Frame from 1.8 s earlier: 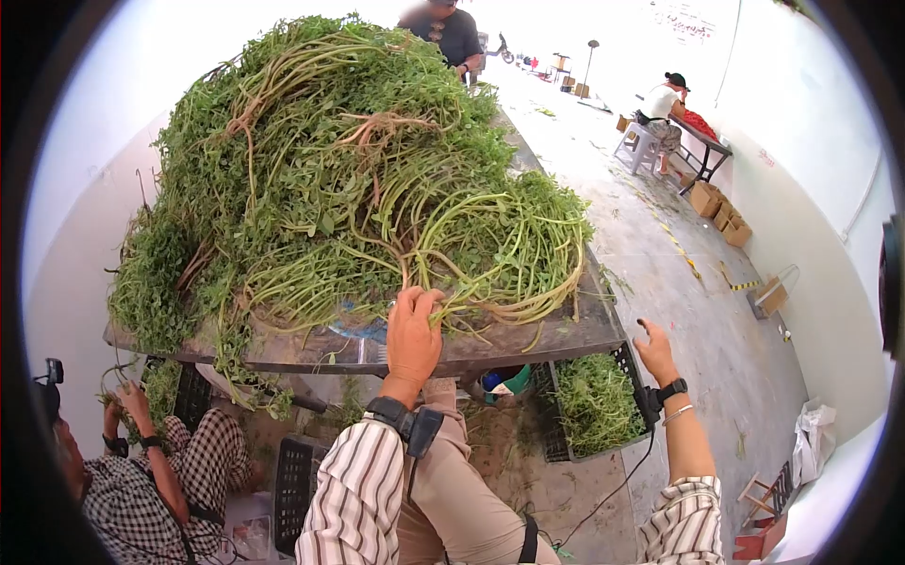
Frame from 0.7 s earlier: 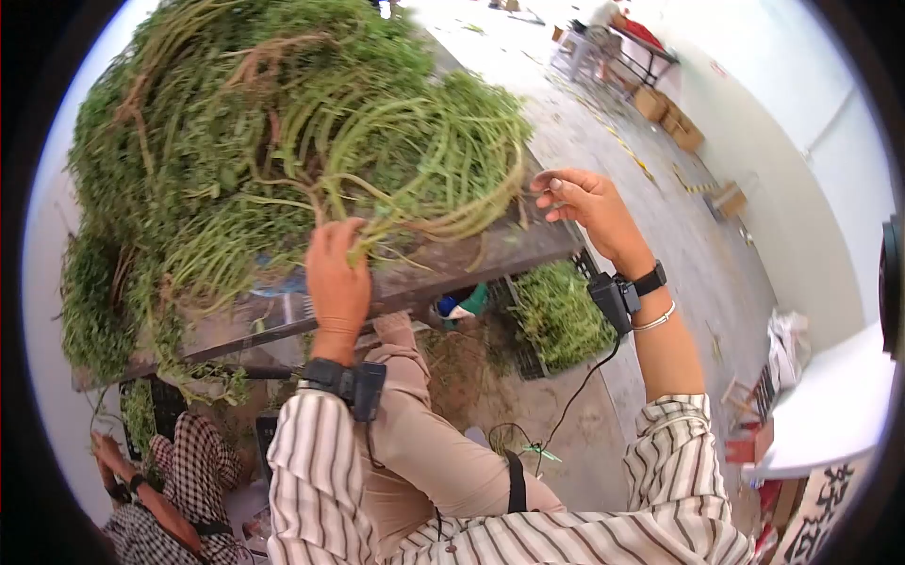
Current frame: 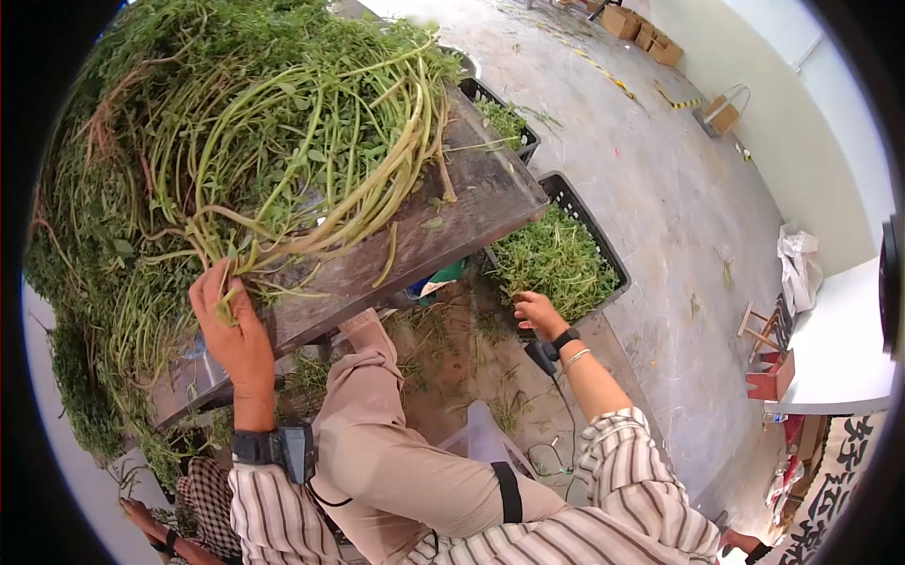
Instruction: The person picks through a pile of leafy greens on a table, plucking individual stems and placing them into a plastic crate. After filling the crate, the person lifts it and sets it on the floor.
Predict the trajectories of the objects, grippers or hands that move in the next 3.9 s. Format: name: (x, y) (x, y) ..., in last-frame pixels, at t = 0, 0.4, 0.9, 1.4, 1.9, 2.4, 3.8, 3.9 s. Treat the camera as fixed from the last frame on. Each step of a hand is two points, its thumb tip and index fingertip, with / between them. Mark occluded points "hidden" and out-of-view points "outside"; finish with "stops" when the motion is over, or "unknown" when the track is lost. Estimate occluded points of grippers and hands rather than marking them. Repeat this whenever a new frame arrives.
long-stemmed leafy green plant: (332, 177) (341, 185) (344, 184) (348, 188) (347, 178) (328, 169) (281, 156) (283, 142)
loose leafy sprig: (492, 328) (492, 328) (492, 328) (509, 307) (550, 284) hidden (90, 379) (98, 374)
left hand: (235, 281)/(227, 259) (233, 280)/(227, 261) (233, 281)/(227, 263) (231, 284)/(220, 266) (239, 288)/(231, 264) (276, 297)/(230, 255) (286, 295)/(273, 282) (289, 294)/(274, 278)
right hand: (514, 304)/(510, 297) (499, 306)/(505, 286) (610, 222)/(607, 223) (514, 292)/(512, 285) (554, 276)/(553, 270) (614, 146)/(593, 71) (221, 249)/(202, 234) (205, 256)/(200, 244)

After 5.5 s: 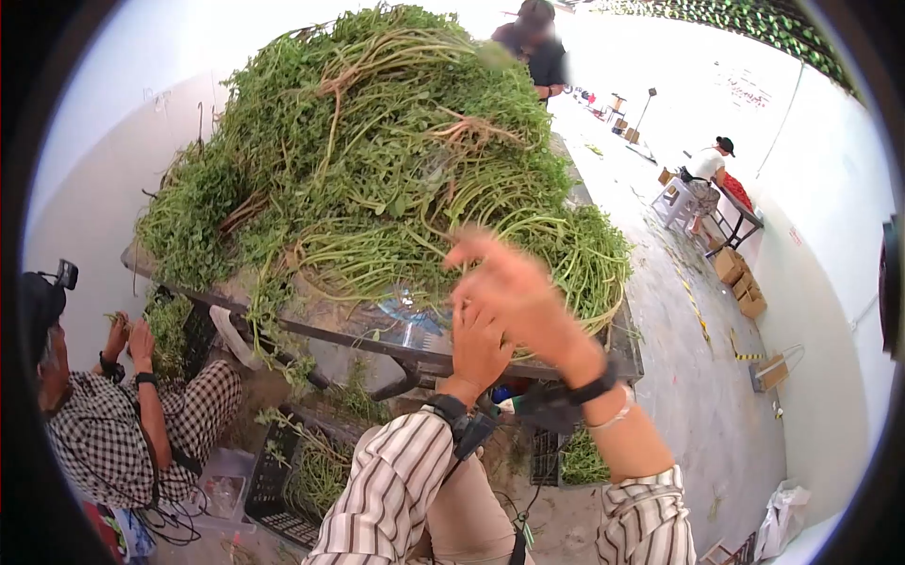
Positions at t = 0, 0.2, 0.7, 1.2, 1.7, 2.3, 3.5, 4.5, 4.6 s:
left hand: (504, 328)/(501, 313) (509, 336)/(511, 322) (524, 340)/(520, 292) (530, 339)/(528, 288) (523, 325)/(520, 302) (506, 322)/(516, 310) stops
right hand: (470, 283)/(459, 234) (603, 215)/(597, 168) (593, 293)/(594, 264) (569, 277)/(567, 272) (565, 276)/(550, 277) (598, 284)/(588, 285) (605, 263)/(599, 257) (632, 223)/(622, 222) (614, 216)/(606, 209)

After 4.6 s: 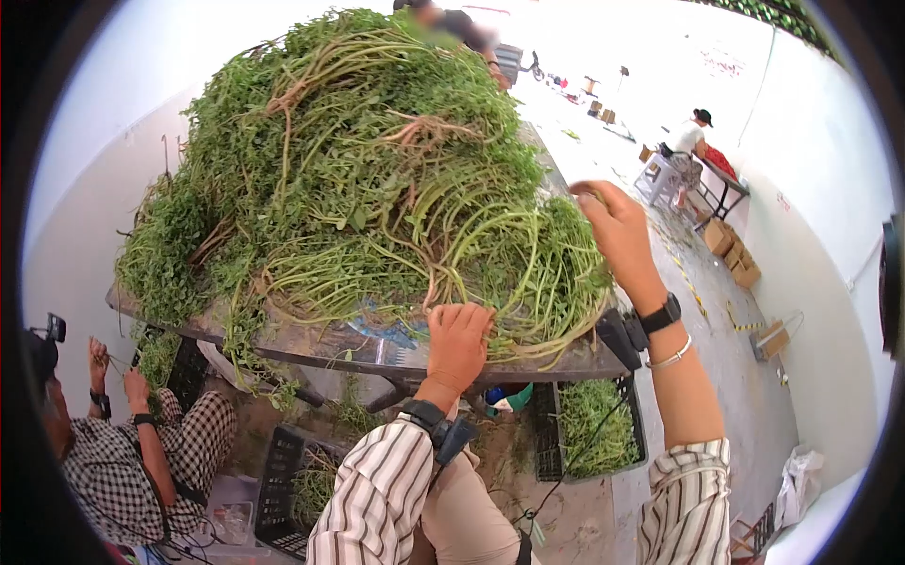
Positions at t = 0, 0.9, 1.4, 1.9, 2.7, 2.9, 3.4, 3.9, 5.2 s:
long-stemmed leafy green plant: (534, 290) (531, 299) (536, 291) (544, 307) (553, 295) (545, 297) (538, 300) (533, 303) (545, 304)
left hand: (484, 326)/(489, 314) (480, 329)/(493, 311) (483, 326)/(485, 292) (478, 325)/(486, 310) (475, 327)/(490, 307) (492, 326)/(495, 312) (487, 329)/(493, 320) (478, 332)/(485, 316) (479, 325)/(476, 316)
right hand: (582, 205)/(574, 197) (506, 242)/(498, 215) (547, 302)/(549, 299) (605, 306)/(600, 289) (605, 252)/(596, 240) (601, 254)/(593, 243) (588, 280)/(573, 269) (569, 287)/(569, 284) (606, 267)/(611, 284)

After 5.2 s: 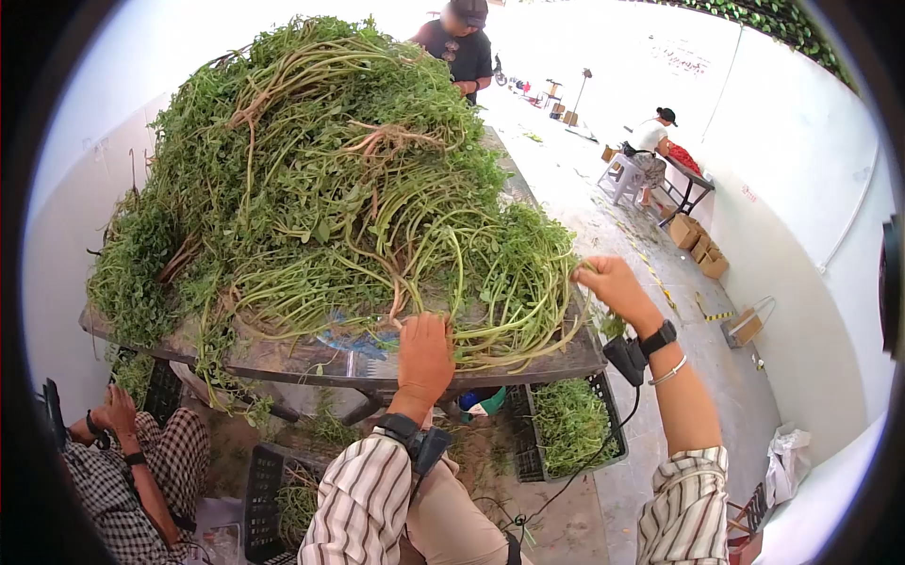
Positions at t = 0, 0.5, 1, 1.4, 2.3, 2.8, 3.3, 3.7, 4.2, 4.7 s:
thin stem with leafy tip: (605, 314) (531, 363) (524, 389) (525, 393) hidden hidden hidden hidden hidden hidden
short leafy shoot: hidden hidden hidden hidden hidden hidden hidden (581, 334) (563, 273) (597, 381)
left hand: (447, 332)/(443, 324) (446, 333)/(447, 319) (494, 360)/(500, 328) (507, 355)/(510, 342) stops
right hand: (571, 269)/(577, 285) (530, 295)/(529, 308) (530, 328)/(527, 342) (527, 335)/(522, 344) (567, 314)/(563, 296) (571, 316)/(570, 310) (571, 306)/(565, 295) (579, 287)/(569, 278) (560, 280)/(559, 271) (592, 382)/(590, 376)

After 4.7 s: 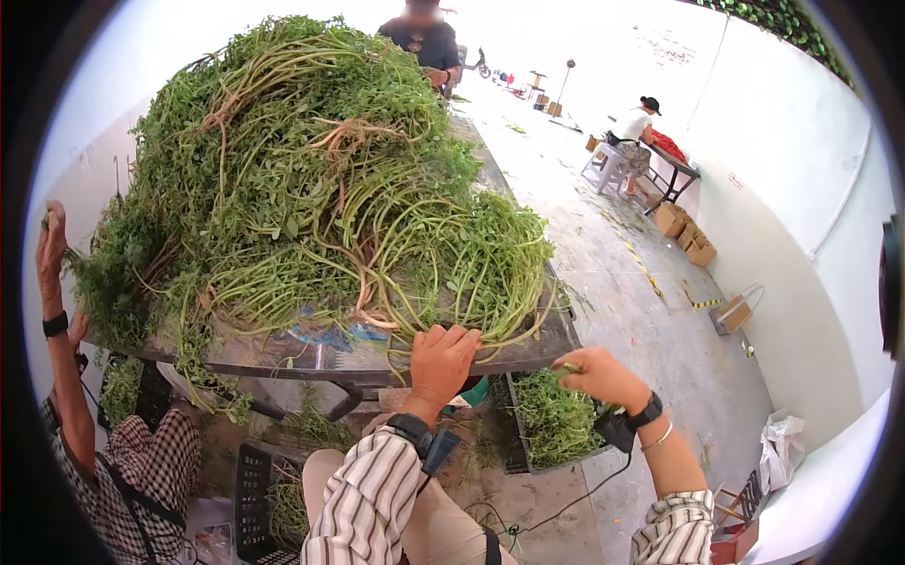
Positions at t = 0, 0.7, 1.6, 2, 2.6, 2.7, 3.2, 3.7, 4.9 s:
short leafy shoot: hidden hidden (529, 300) (547, 327) hidden hidden hidden hidden hidden
left hand: (475, 345)/(477, 334) (475, 345)/(476, 333) (475, 345)/(476, 332) (473, 345)/(476, 333) (476, 345)/(478, 334) (477, 345)/(477, 334) (469, 324)/(456, 300) (465, 316)/(449, 307) (464, 324)/(454, 322)
right hand: (563, 372)/(561, 365) (537, 306)/(530, 298) (533, 299)/(520, 288) (545, 293)/(547, 290) (594, 353)/(597, 332) (576, 351)/(576, 328) (498, 328)/(496, 300) (493, 342)/(484, 326) (474, 299)/(477, 276)

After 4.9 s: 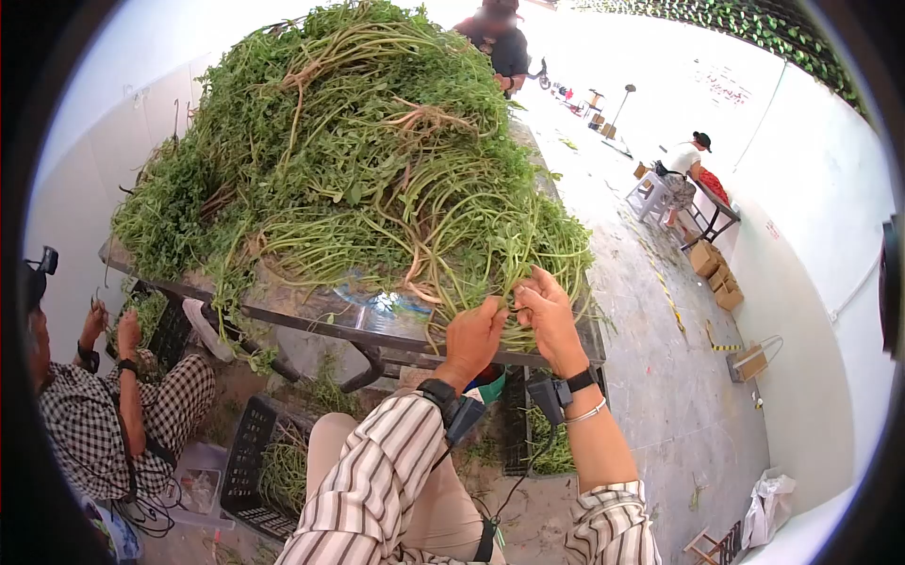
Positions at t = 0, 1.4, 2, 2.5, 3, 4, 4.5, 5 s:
right hand: (520, 287)/(524, 268) (562, 255)/(555, 252) (525, 255)/(530, 267) (523, 251)/(527, 265) (528, 274)/(520, 256) (587, 232)/(576, 239) (525, 244)/(522, 225) (565, 183)/(558, 191)

